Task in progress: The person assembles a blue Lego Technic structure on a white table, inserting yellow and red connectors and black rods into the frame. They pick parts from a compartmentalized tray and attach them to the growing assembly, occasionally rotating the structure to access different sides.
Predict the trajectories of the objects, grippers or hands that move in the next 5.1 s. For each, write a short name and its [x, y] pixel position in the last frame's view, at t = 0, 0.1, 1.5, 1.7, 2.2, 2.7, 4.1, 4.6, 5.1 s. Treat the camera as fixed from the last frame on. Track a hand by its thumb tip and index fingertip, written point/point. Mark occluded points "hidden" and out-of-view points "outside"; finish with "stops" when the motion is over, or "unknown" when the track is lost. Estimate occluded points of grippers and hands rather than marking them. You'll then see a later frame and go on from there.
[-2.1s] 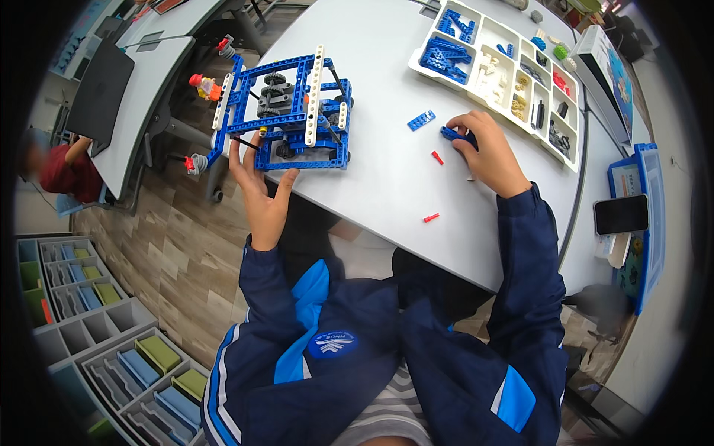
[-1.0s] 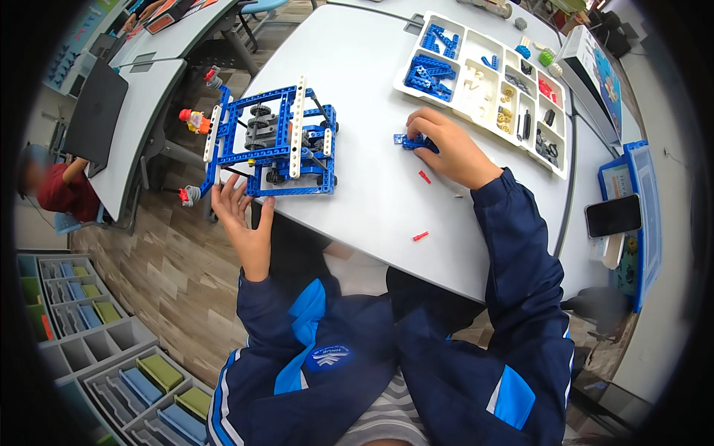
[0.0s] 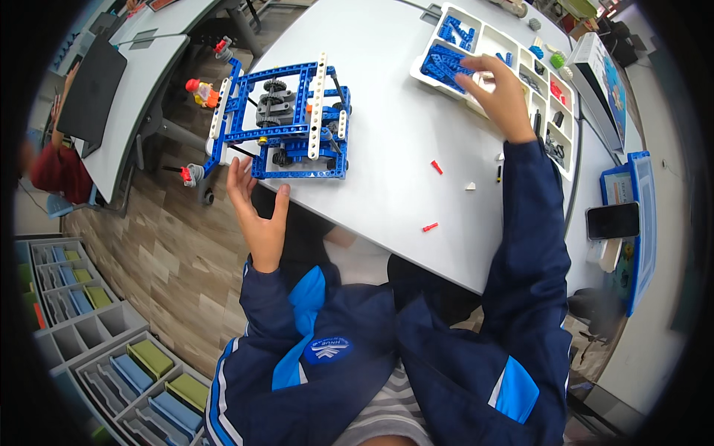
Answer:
blue Lego Technic structure: [286, 118] [286, 118] [281, 119] [284, 119] [283, 121] [280, 121] [271, 135] stops
red connector pin: [436, 167] [436, 167] [352, 171] [354, 174] [354, 175] [355, 176] [325, 192] [324, 189] [338, 182]
left hand: [287, 185]/[232, 159] [307, 193]/[232, 172] [330, 183]/[236, 159] [328, 181]/[237, 160] [304, 178]/[243, 157] [282, 180]/[244, 157] [292, 206]/[293, 187] [296, 205]/[296, 188] [283, 207]/[282, 192]
right hand: [457, 81]/[462, 66] [446, 146]/[446, 132] [360, 176]/[365, 172] [362, 179]/[368, 176] [356, 179]/[363, 174] [361, 182]/[365, 180] [328, 196]/[327, 191] [327, 196]/[329, 189] [335, 186]/[343, 181]

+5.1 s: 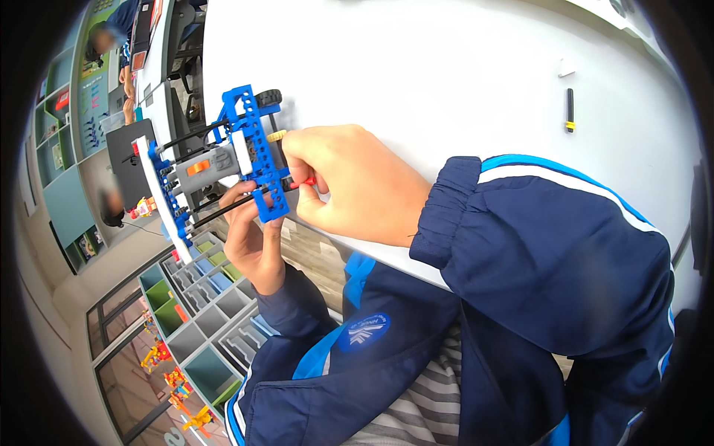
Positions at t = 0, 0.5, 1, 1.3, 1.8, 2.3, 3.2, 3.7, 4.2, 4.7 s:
blue Lego Technic structure: [219, 163] [218, 166] [226, 161] [233, 158] [232, 157] [231, 132] [251, 149] [231, 108] [235, 99] [228, 126]
red connector pin: [301, 183] [300, 218] [301, 202] [306, 200] [314, 198] [309, 169] [324, 207] [317, 170] hidden hidden
red connector pin: [455, 198] [455, 198] [455, 198] [455, 198] [455, 198] [455, 198] [455, 198] [462, 181] [468, 164] [397, 142]
left hand: [282, 211]/[272, 200] [288, 218]/[275, 205] [296, 210]/[287, 195] [301, 209]/[292, 194] [311, 214]/[294, 193] [316, 173]/[290, 165] [325, 212]/[303, 201] [315, 178]/[292, 162] [323, 155]/[309, 144] [288, 189]/[269, 170]
right hand: [305, 184]/[311, 175] [300, 219]/[303, 210] [320, 205]/[320, 197] [330, 217]/[320, 206] [331, 189]/[317, 183] [347, 138]/[331, 140] [375, 171]/[364, 169] [351, 171]/[343, 160] [470, 175]/[460, 162] [399, 158]/[392, 148]

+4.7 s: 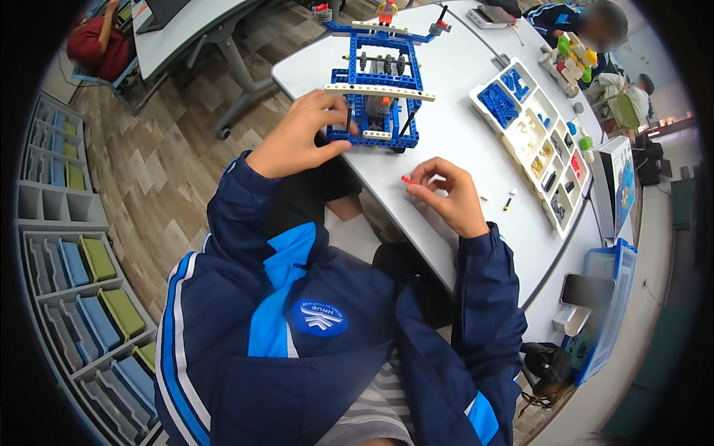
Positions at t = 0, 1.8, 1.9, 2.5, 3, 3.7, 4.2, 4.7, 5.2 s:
blue Lego Technic structure: [377, 85] [374, 91] [374, 92] [373, 93] [373, 95] [370, 96] [373, 99] [375, 84] [371, 114]
red connector pin: hidden hidden hidden hidden [326, 148] [324, 153] [326, 153] [329, 138] [324, 171]
red connector pin: [407, 180] [404, 154] [404, 155] [404, 153] [404, 153] [404, 157] [404, 161] [405, 146] [402, 180]
left hand: [346, 145]/[351, 124] [340, 143]/[336, 129] [340, 143]/[336, 129] [340, 145]/[336, 130] [336, 150]/[331, 120] [325, 157]/[317, 120] [326, 155]/[321, 121] [330, 140]/[323, 117] [319, 163]/[318, 143]
right hand: [414, 185]/[413, 179] [406, 163]/[411, 152] [406, 163]/[410, 152] [407, 160]/[412, 151] [406, 157]/[413, 150] [407, 164]/[404, 151] [405, 168]/[405, 156] [408, 162]/[408, 143] [412, 164]/[406, 167]

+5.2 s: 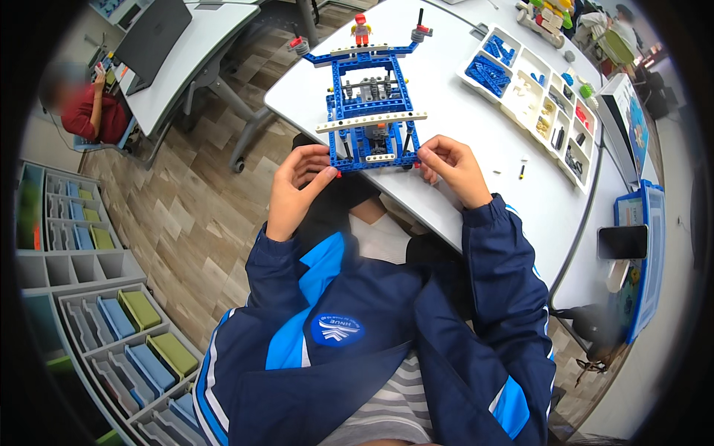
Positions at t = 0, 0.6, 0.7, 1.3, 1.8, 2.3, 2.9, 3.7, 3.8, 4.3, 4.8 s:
blue Lego Technic structure: [369, 109] [365, 57] [364, 56] [367, 80] stops
red connector pin: [339, 175] hidden hidden hidden hidden hidden [333, 138] stops
red connector pin: [417, 166] [405, 103] [406, 104] [408, 137] stops
left hand: [333, 168]/[327, 150] [339, 104]/[336, 93] [337, 106]/[335, 96] [331, 130]/[330, 121] [332, 127]/[327, 112] [479, 181]/[489, 162] [501, 153]/[504, 153] [501, 129]/[510, 136] [512, 114]/[518, 120] [522, 113]/[526, 110] [519, 132]/[518, 135]
right hand: [422, 148]/[418, 153] [422, 144]/[415, 142] [419, 145]/[413, 144] [556, 144]/[556, 143] [515, 160]/[522, 154] [525, 159]/[525, 154] [521, 157]/[526, 151] [519, 151]/[525, 145] [521, 157]/[530, 152] [514, 152]/[517, 149] [514, 136]/[514, 133]

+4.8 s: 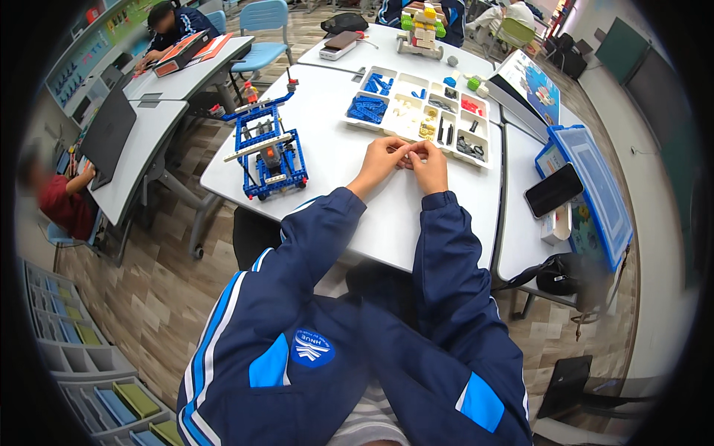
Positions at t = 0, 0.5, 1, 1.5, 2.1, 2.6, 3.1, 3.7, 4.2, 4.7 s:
short black axle rod: hidden hidden hidden hidden [406, 154] [410, 143] [414, 141] [410, 141] [414, 141] [404, 137]
small yellow bushing: hidden hidden hidden hidden hidden hidden [422, 104] [435, 95] [446, 86] [436, 95]
left hand: [408, 145]/[410, 148] [409, 153]/[411, 150] [412, 155]/[415, 150] [410, 155]/[411, 151] [407, 167]/[409, 161] [402, 165]/[406, 161] [403, 171]/[404, 165] [402, 173]/[402, 171] [405, 170]/[406, 176] [410, 169]/[411, 172]
right hand: [410, 151]/[409, 149] [412, 153]/[411, 151] [421, 149]/[419, 149] [417, 154]/[415, 151] [415, 168]/[416, 165] [409, 171]/[412, 168] [413, 171]/[414, 166] [408, 170]/[411, 166] [442, 156]/[441, 156] [446, 155]/[450, 153]

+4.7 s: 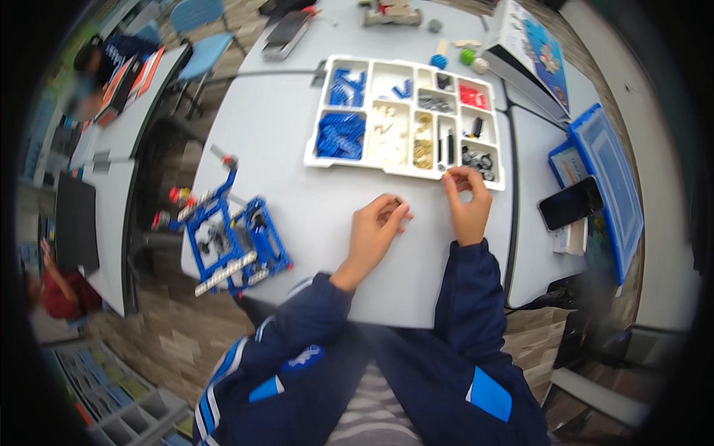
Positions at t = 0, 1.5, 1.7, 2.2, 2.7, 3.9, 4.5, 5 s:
blue Lego Technic structure: [231, 240] [231, 240] [231, 240] [231, 240] [231, 239] [237, 231] [235, 234] [240, 228]
red connector pin: [289, 265] [289, 265] [289, 265] [289, 265] [286, 261] hidden [289, 258] [297, 252]
short black axle rod: [398, 202] [253, 289] stops
small yellow bushing: [445, 173] hidden hidden hidden hidden hidden [304, 268] hidden
left hand: [407, 207]/[408, 207] [253, 299]/[255, 284] [252, 300]/[252, 283] [250, 297]/[245, 279] [250, 294]/[242, 273] [248, 289]/[247, 271] [249, 288]/[247, 270] [260, 295]/[244, 272]
right hand: [448, 175]/[452, 171] [429, 176]/[432, 172] [428, 176]/[432, 173] [426, 180]/[429, 176] [313, 263]/[308, 260] unknown

